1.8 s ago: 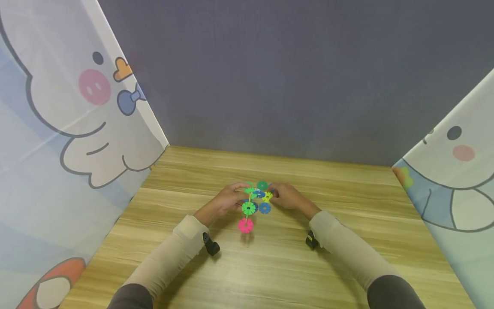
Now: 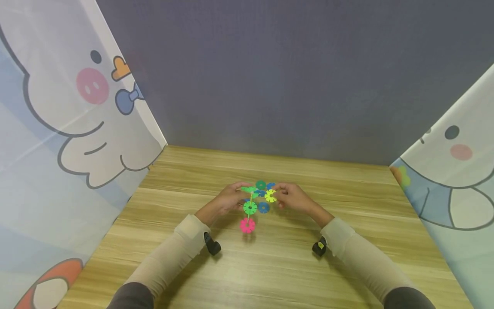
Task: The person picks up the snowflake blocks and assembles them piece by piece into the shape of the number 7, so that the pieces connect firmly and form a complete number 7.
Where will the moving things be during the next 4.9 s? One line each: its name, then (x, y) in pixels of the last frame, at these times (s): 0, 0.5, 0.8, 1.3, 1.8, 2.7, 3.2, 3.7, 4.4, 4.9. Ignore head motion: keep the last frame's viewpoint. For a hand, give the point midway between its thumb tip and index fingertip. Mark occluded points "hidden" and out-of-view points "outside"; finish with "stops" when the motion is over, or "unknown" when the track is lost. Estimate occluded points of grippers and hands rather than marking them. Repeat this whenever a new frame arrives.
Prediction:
right hand: (272, 195) (272, 197) (271, 196) (271, 196) (271, 195) (274, 185) (274, 183) (275, 187) stops

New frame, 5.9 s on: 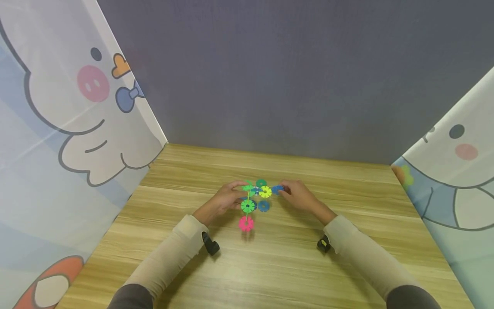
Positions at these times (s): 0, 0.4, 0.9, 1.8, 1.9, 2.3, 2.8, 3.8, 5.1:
multicolored snowflake block assembly: (248, 204) (248, 203) (249, 204) (250, 205) (250, 204) (247, 203) (242, 206) (240, 212) (228, 212)
yellow snowflake block: (266, 192) (266, 191) (266, 192) (267, 194) (267, 193) (265, 193) (260, 195) (260, 197) (245, 197)
blue snowflake block: (277, 190) (276, 191) (276, 192) (275, 194) (274, 194) (273, 193) (269, 195) (267, 197) (254, 198)
left hand: (248, 192) (247, 191) (249, 192) (250, 192) (250, 191) (249, 191) (245, 187) (263, 200) (247, 200)
right hand: (278, 195) (278, 197) (276, 198) (275, 201) (275, 200) (273, 199) (268, 200) (267, 202) (268, 186)

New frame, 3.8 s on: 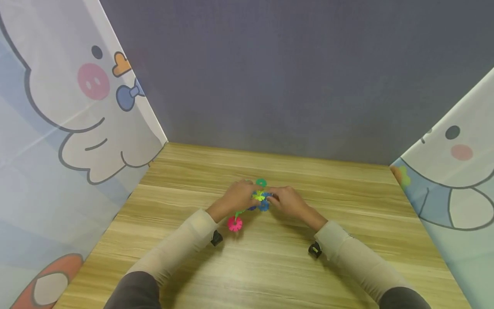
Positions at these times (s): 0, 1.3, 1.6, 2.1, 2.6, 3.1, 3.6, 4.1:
multicolored snowflake block assembly: (239, 211) (227, 211) stops
yellow snowflake block: (259, 197) (245, 196) stops
blue snowflake block: (267, 196) (254, 197) stops
teal green snowflake block: (261, 183) (261, 183) (261, 183) (260, 183) (262, 183) (265, 184) (267, 185) (266, 192)
left hand: (262, 199) (247, 199) stops
right hand: (267, 201) (267, 185) (265, 184) (261, 183) (264, 185) (266, 186) (268, 186) (266, 193)

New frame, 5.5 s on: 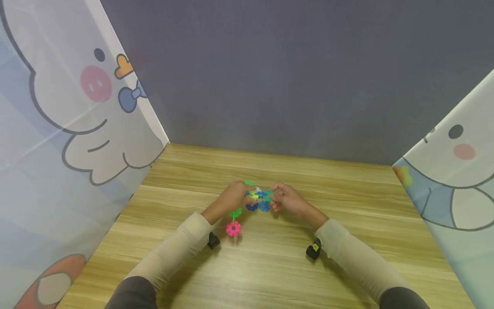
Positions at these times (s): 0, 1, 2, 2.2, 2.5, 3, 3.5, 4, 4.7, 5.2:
multicolored snowflake block assembly: (236, 211) (231, 209) (228, 204) (228, 204) (228, 205) (227, 206) (229, 206) stops
yellow snowflake block: (253, 195) (248, 192) (244, 188) (244, 188) (244, 189) (244, 190) (245, 189) stops
blue snowflake block: (261, 196) (255, 192) (251, 187) (252, 187) (251, 188) (250, 189) (252, 189) (253, 190) stops
teal green snowflake block: (268, 196) (263, 194) (258, 188) (259, 189) (258, 190) (258, 190) (260, 190) stops
light blue snowflake block: (265, 206) (265, 206) (265, 206) (266, 206) (268, 205) (269, 196) (271, 190) stops
left hand: (256, 199) (249, 196) (245, 191) (245, 192) (245, 192) (245, 193) (246, 193) (247, 194) stops
right hand: (269, 196) (269, 197) (265, 208) (266, 210) (270, 210) (271, 202) (271, 195) stops

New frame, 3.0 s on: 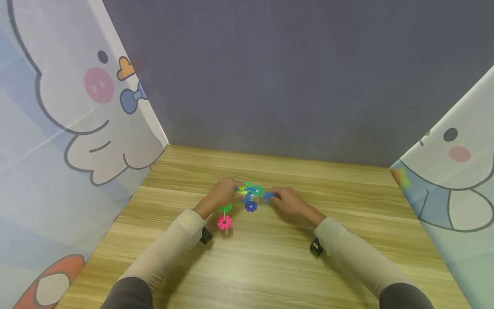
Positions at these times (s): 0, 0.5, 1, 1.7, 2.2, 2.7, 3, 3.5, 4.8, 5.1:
multicolored snowflake block assembly: (227, 207) (229, 207) (230, 208) (230, 208) (231, 208) (231, 207) (231, 208) (228, 209) (233, 199) (230, 197)
light blue snowflake block: (269, 197) (270, 191) (271, 192) (271, 192) (271, 191) (270, 191) (270, 191) (269, 193) (266, 188) (261, 186)
left hand: (244, 194) (246, 194) (247, 195) (249, 196) (250, 195) (250, 193) (250, 196) (249, 196) (257, 194) (252, 191)
right hand: (270, 203) (270, 196) (272, 196) (271, 197) (271, 196) (268, 196) (268, 196) (268, 198) (265, 193) (267, 191)

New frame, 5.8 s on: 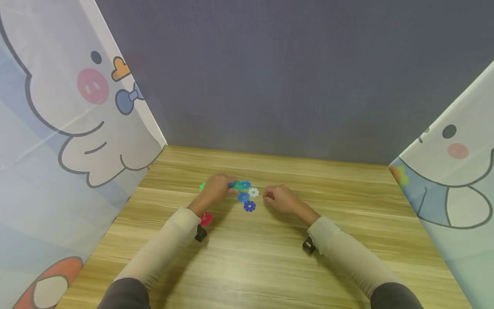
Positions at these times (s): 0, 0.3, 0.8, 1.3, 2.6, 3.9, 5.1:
multicolored snowflake block assembly: (218, 197) (217, 197) (217, 197) (218, 197) (220, 198) (223, 199) (225, 203)
blue snowflake block: (232, 185) (231, 185) (231, 185) (233, 185) (234, 186) (240, 189) (244, 193)
teal green snowflake block: (239, 185) (237, 186) (238, 185) (240, 186) (241, 187) (247, 190) (251, 194)
light blue snowflake block: (245, 185) (244, 185) (245, 185) (246, 185) (248, 186) (254, 190) (257, 194)
dark blue snowflake block: (249, 206) (249, 206) (249, 206) (250, 206) (260, 190) (263, 191) (264, 195)
left hand: (237, 188) (235, 189) (236, 188) (237, 189) (239, 190) (245, 194) (248, 197)
right hand: (264, 202) (258, 205) (250, 207) (250, 209) (262, 196) stops

